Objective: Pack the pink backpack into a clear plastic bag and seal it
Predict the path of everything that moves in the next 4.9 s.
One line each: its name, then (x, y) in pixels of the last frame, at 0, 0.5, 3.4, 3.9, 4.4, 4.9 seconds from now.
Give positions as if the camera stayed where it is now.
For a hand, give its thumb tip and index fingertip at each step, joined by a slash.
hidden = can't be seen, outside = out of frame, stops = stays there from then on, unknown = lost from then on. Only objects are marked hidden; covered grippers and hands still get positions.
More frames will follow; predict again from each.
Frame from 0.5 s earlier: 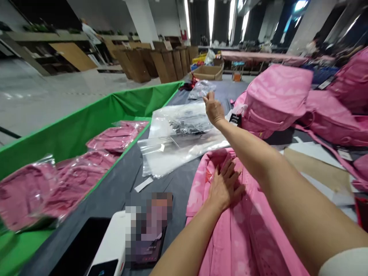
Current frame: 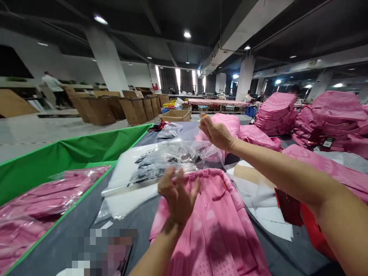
pink backpack: (207, 226) (207, 226) (207, 226) (207, 226) (203, 234) (199, 209)
clear plastic bag: (173, 163) (167, 176) (183, 255) outside (204, 247) (196, 233)
right hand: (197, 126)/(197, 127) (212, 159)/(209, 159) (248, 232)/(237, 219) outside (242, 257)/(243, 253) outside/(282, 267)

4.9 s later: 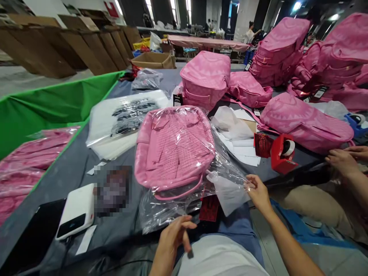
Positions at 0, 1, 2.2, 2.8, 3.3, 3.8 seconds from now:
clear plastic bag: (181, 165) (187, 168) (185, 173) (186, 168) stops
left hand: (180, 223)/(189, 224) (204, 202)/(204, 203) (219, 191)/(215, 195) (215, 199)/(212, 197) (224, 204)/(226, 202) (214, 202)/(225, 197)
right hand: (243, 184)/(245, 180) (256, 196)/(253, 211) (232, 188)/(224, 186) (237, 199)/(232, 192) (227, 218)/(222, 212) (225, 212)/(220, 210)

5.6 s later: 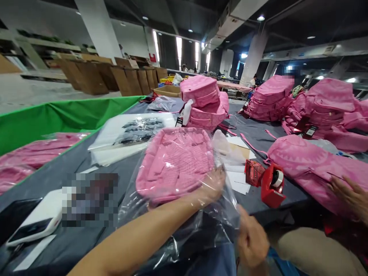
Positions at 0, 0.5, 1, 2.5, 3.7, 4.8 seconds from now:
clear plastic bag: (177, 184) (175, 184) (174, 181) (171, 190) (173, 188) (172, 175)
right hand: (243, 224)/(237, 209) (237, 221)/(242, 216) (231, 220)/(239, 233) (237, 211)/(235, 219) (238, 221)/(240, 212) (232, 186)/(231, 190)

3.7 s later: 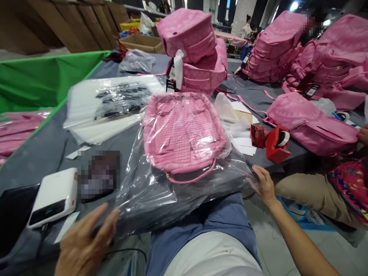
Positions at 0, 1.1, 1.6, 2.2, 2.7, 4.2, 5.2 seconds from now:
clear plastic bag: (184, 157) (183, 144) (186, 141) (186, 141) (185, 140) (186, 137) (180, 137)
right hand: (251, 175)/(252, 168) (245, 148)/(242, 151) (246, 148)/(243, 152) (250, 150)/(246, 153) (249, 148)/(246, 152) (248, 144)/(244, 151) (290, 144)/(288, 152)

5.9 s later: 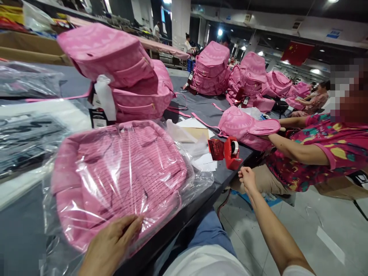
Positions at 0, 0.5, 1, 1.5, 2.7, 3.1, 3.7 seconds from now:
strip of clear tape: (240, 169) (173, 188) (155, 184) hidden hidden hidden hidden
strip of clear tape: hidden hidden hidden hidden hidden (238, 164) (81, 238)
left hand: (143, 216)/(140, 229) (140, 213)/(133, 234) (140, 214)/(134, 234) (140, 221)/(140, 217) unknown
right hand: (238, 160)/(240, 167) (174, 192)/(185, 189) (164, 199)/(159, 181) (160, 206)/(166, 197) (235, 150)/(237, 156) (237, 159)/(240, 169) (74, 268)/(109, 228)

